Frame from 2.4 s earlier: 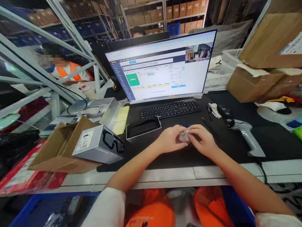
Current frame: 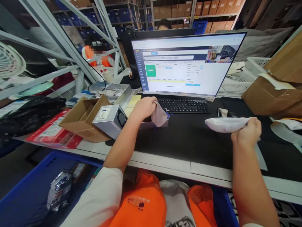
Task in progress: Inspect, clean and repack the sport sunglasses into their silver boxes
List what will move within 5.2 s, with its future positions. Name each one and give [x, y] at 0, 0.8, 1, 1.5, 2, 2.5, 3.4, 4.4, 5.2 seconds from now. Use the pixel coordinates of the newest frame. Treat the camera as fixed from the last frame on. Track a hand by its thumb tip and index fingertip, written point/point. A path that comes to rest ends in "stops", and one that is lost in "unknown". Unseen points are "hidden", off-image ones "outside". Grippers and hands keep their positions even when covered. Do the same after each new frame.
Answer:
gray drawstring pouch: [159, 115] [163, 117] [165, 115] [161, 116] [161, 116] [161, 116] hidden hidden hidden
white translucent protective sleeve: [227, 124] [212, 128] [205, 128] [189, 129] [188, 127] [189, 127] [162, 115] [162, 112] [162, 112]
purple sport sunglasses: hidden hidden hidden hidden hidden hidden [206, 122] [192, 131] [175, 122]
left hand: [155, 105]/[157, 105] [166, 115]/[162, 119] [166, 114]/[164, 113] [181, 140]/[181, 127] [178, 135]/[180, 123] [179, 133]/[177, 120] [147, 113]/[150, 111] [188, 143]/[186, 130] [169, 120]/[174, 120]
right hand: [255, 115]/[250, 122] [235, 116]/[230, 121] unknown

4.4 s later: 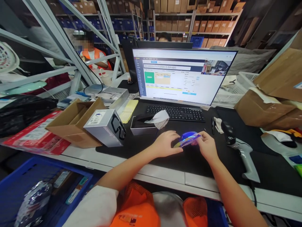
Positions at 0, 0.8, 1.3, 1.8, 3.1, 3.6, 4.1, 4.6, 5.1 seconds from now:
purple sport sunglasses: [188, 139] [171, 129] [182, 130] [180, 126] [162, 130] [157, 122] [172, 129] [170, 125] [165, 123]
white lens protector strip: hidden [173, 127] [200, 138] [213, 123] [141, 119] hidden hidden hidden hidden
left hand: [184, 151]/[182, 138] [165, 127]/[170, 127] [173, 136]/[175, 135] [163, 127]/[170, 129] [153, 128]/[166, 132] [149, 121]/[160, 125] [161, 122]/[169, 135] [165, 128]/[169, 125] [163, 125]/[163, 121]
right hand: [194, 135]/[196, 138] [202, 135]/[199, 142] [197, 136]/[199, 143] [209, 122]/[208, 123] [146, 120]/[142, 120] [159, 116]/[156, 114] [187, 121]/[186, 125] [181, 125]/[179, 130] [213, 117]/[216, 118]

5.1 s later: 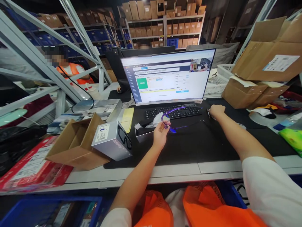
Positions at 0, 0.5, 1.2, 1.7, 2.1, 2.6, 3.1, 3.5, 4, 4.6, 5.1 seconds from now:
purple sport sunglasses: [170, 122] [168, 121] [191, 116] [184, 112] [184, 112] [188, 117] [189, 121] stops
light gray cleaning cloth: [213, 113] [209, 112] [199, 109] [188, 114] [186, 119] [188, 125] [195, 112] [196, 109] [194, 116] stops
left hand: [169, 124]/[167, 122] [167, 123]/[165, 119] [189, 118]/[190, 114] [181, 115]/[185, 112] [181, 116]/[184, 113] [182, 123]/[186, 116] [181, 123]/[186, 116] [183, 122]/[187, 111] [183, 123]/[189, 109] [184, 121]/[187, 115] [183, 120]/[187, 113]

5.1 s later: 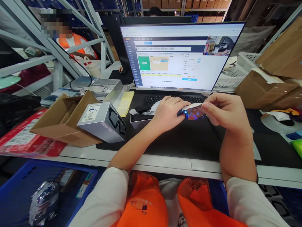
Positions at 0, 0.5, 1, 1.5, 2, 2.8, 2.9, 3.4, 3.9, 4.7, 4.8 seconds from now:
purple sport sunglasses: [192, 113] [191, 113] [182, 105] [185, 110] [186, 112] [185, 106] [185, 107] [186, 109] [185, 107] [179, 97] [179, 97]
light gray cleaning cloth: [194, 110] [194, 113] [193, 112] [192, 116] [191, 115] [198, 112] [196, 111] [197, 114] [200, 114] [194, 99] [194, 97]
left hand: [183, 112]/[189, 105] [182, 110]/[187, 105] [180, 105]/[182, 95] [184, 110]/[186, 102] [186, 112]/[187, 104] [180, 106]/[182, 98] [180, 107]/[182, 99] [182, 109]/[184, 100] [181, 107]/[183, 98] [173, 100]/[173, 91] [173, 99]/[172, 91]
right hand: [200, 104]/[205, 110] [200, 99]/[198, 102] [193, 110]/[194, 113] [189, 112]/[190, 116] [186, 111]/[188, 112] [197, 110]/[194, 112] [194, 110]/[193, 112] [197, 112]/[197, 115] [201, 112]/[200, 115] [201, 90]/[194, 88] [199, 95]/[194, 81]

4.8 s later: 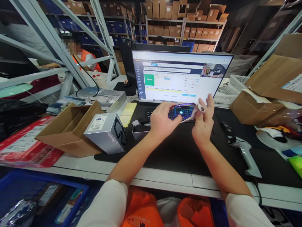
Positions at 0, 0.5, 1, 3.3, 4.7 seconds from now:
purple sport sunglasses: [182, 112] [184, 112] [190, 109] [193, 129] [196, 126]
light gray cleaning cloth: [195, 112] [197, 109] [188, 126] [196, 123] [204, 142]
left hand: [176, 113]/[176, 106] [182, 117]/[178, 114] [179, 115]/[179, 110] [191, 131]/[194, 121] [194, 140]/[199, 119]
right hand: [199, 111]/[195, 99] [198, 119]/[198, 117] [187, 115]/[185, 113] [200, 114]/[202, 120] [193, 130]/[187, 137]

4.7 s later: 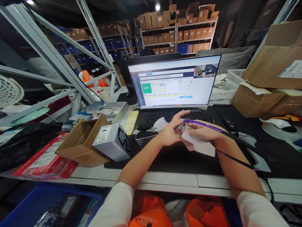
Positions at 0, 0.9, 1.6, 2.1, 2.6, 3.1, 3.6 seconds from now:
purple sport sunglasses: [190, 127] [188, 132] [183, 134] [184, 129] [181, 129] [174, 128] [174, 132]
light gray cleaning cloth: [198, 141] [197, 142] [193, 144] [187, 139] [197, 143] [180, 125] [180, 128]
right hand: [186, 132]/[183, 138] [185, 129]/[181, 135] [184, 135]/[183, 142] [181, 126]/[182, 137] [189, 130]/[191, 136] [180, 117]/[175, 118] [180, 118]/[178, 122]

